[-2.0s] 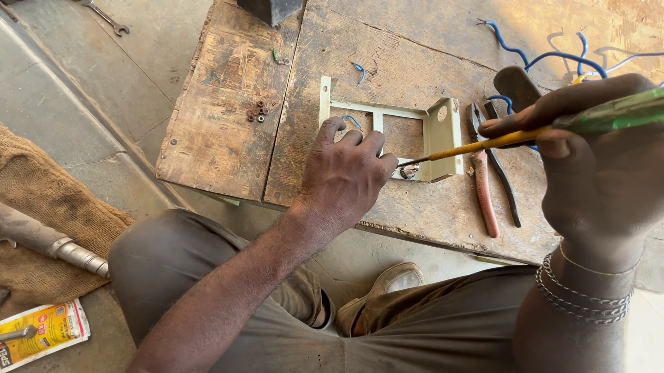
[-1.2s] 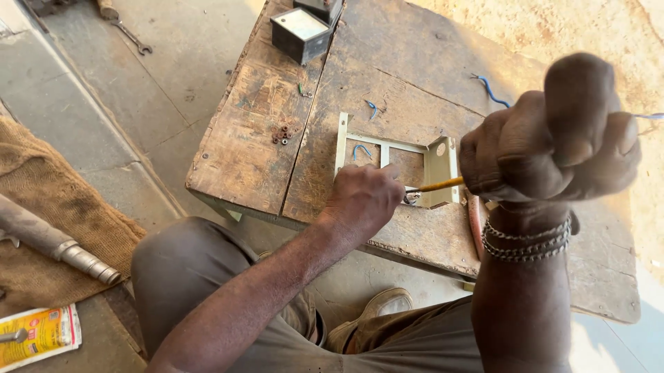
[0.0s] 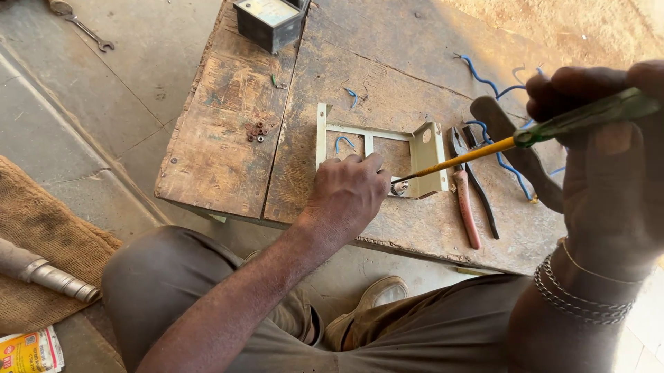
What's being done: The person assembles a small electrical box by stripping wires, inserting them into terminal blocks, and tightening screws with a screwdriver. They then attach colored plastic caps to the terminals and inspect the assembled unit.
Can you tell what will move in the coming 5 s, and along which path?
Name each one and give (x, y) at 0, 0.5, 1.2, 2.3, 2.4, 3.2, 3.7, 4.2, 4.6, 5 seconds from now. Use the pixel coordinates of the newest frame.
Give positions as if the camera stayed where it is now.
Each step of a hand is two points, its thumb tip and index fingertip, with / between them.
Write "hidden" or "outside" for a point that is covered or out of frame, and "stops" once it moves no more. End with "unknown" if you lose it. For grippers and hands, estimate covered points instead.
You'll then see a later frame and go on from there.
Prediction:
screwdriver with green handle and yellow shaft: (503, 145) (520, 161) (567, 164) (543, 169) (545, 171) (549, 168) (541, 145) (531, 121) (540, 139) (537, 141)
cream metal box frame with terminals: (378, 155) (383, 160) (385, 162) (383, 165) (384, 164) (386, 164) (391, 146) (390, 146) (387, 152) (383, 152)
left hand: (374, 182)/(364, 188) (377, 187)/(371, 193) (399, 193)/(392, 187) (388, 195)/(394, 193) (386, 196)/(393, 194) (390, 196)/(395, 193) (401, 171)/(399, 176) (396, 169)/(398, 174) (400, 177)/(393, 183) (402, 182)/(389, 182)
right hand: (577, 135)/(607, 81) (559, 149)/(567, 105) (624, 161)/(584, 143) (594, 156)/(573, 143) (594, 157)/(571, 144) (606, 159)/(590, 135) (622, 115)/(599, 95) outside/(613, 60) outside/(641, 95) (620, 112)/(620, 81)

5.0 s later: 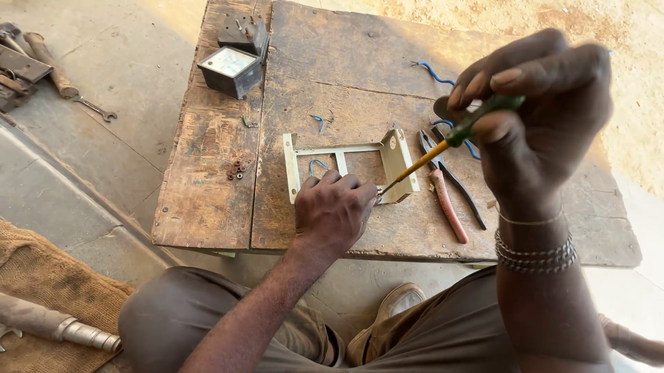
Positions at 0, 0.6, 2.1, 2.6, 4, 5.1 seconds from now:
screwdriver with green handle and yellow shaft: (440, 148) (464, 141) (480, 143) (512, 138) (455, 154) (457, 154)
cream metal box frame with terminals: (349, 171) (360, 169) (360, 168) (364, 167) (360, 170) (360, 171)
left hand: (373, 196)/(360, 199) (385, 196)/(373, 196) (385, 192)/(373, 194) (344, 192)/(359, 179) (345, 193)/(346, 200) (346, 194)/(348, 202)
right hand: (494, 111)/(499, 80) (490, 113)/(532, 72) (522, 105)/(554, 65) (550, 105)/(531, 97) (473, 127)/(500, 111) (478, 131)/(517, 100)

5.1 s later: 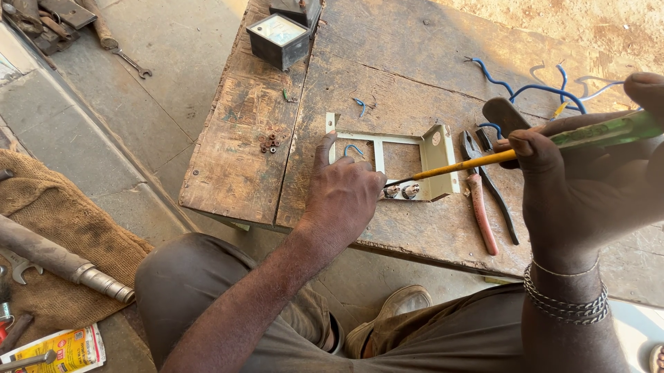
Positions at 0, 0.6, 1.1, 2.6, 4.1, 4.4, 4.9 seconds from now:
screwdriver with green handle and yellow shaft: (503, 156) (475, 155) (419, 81) (446, 127) (454, 111) (452, 98) (453, 117)
cream metal box frame with terminals: (387, 162) (385, 163) (379, 141) (372, 155) (379, 118) (382, 129) (381, 138)
left hand: (368, 183)/(369, 191) (367, 183)/(364, 192) (368, 155)/(365, 177) (355, 161)/(352, 184) (368, 140)/(360, 159) (368, 155)/(361, 168) (370, 155)/(360, 175)
right hand: (532, 133)/(588, 104) (599, 144)/(589, 88) (530, 0)/(470, 24) (596, 83)/(514, 111) (547, 80)/(512, 92) (535, 6)/(507, 40) (565, 87)/(533, 116)

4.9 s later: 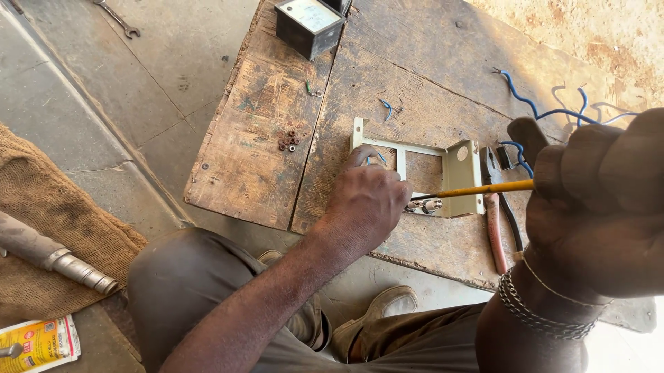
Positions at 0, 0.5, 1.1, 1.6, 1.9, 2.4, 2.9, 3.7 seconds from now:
screwdriver with green handle and yellow shaft: (519, 185) (511, 187) (514, 194) (513, 197) (512, 199) (507, 199) (517, 170) (534, 141)
cream metal box frame with terminals: (411, 172) (404, 171) (403, 173) (403, 173) (402, 174) (402, 174) (405, 148) (418, 134)
left hand: (396, 189)/(383, 208) (394, 194)/(378, 209) (396, 193)/(378, 209) (393, 195)/(379, 209) (392, 195)/(378, 210) (393, 194)/(378, 208) (393, 171)/(377, 194) (407, 163)/(393, 182)
right hand: outside/(617, 206) outside/(618, 217) outside/(627, 232) outside/(628, 237) (654, 215)/(622, 242) (641, 211)/(617, 246) (581, 187)/(558, 224) (645, 142)/(637, 182)

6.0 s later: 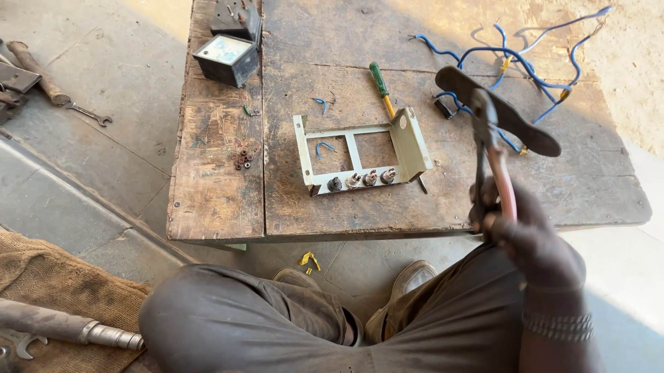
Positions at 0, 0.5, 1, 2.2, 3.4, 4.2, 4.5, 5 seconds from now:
pliers with red and black handles: (492, 157) (397, 220) (389, 223) (383, 219) (444, 145) (473, 123) stops
cream metal box frame with terminals: (359, 153) (361, 151) (358, 150) (350, 146) (362, 130) (389, 117) stops
right hand: (491, 226)/(487, 199) (421, 296)/(387, 257) (397, 285)/(382, 262) (393, 272)/(385, 254) (440, 165)/(452, 127) (426, 159)/(435, 149) (426, 159)/(434, 154) (429, 160)/(437, 155)

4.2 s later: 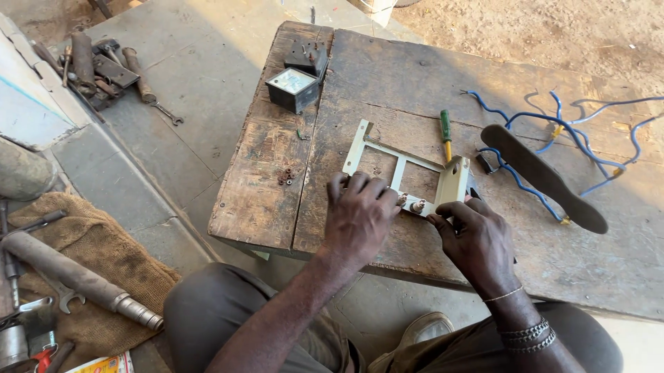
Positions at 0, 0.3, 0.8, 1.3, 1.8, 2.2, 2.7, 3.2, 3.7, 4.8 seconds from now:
cream metal box frame with terminals: (403, 173) (402, 177) (402, 177) (402, 183) (408, 181) (415, 184) (407, 205) (383, 221) (351, 217) (389, 199)
left hand: (396, 209)/(391, 201) (387, 212)/(378, 200) (391, 209)/(387, 203) (382, 221)/(381, 194) (363, 227)/(371, 198) (356, 122)/(352, 120) (374, 222)/(354, 148) (341, 213)/(333, 167) (323, 216)/(314, 191) (370, 175)/(368, 164)
right hand: (432, 221)/(443, 213) (431, 221)/(441, 218) (435, 222)/(445, 219) (434, 225)/(445, 223) (442, 221)/(451, 220) (451, 224)/(461, 223) (447, 263)/(447, 251) (394, 215)/(403, 206) (307, 178)/(322, 187) (400, 248)/(398, 229)

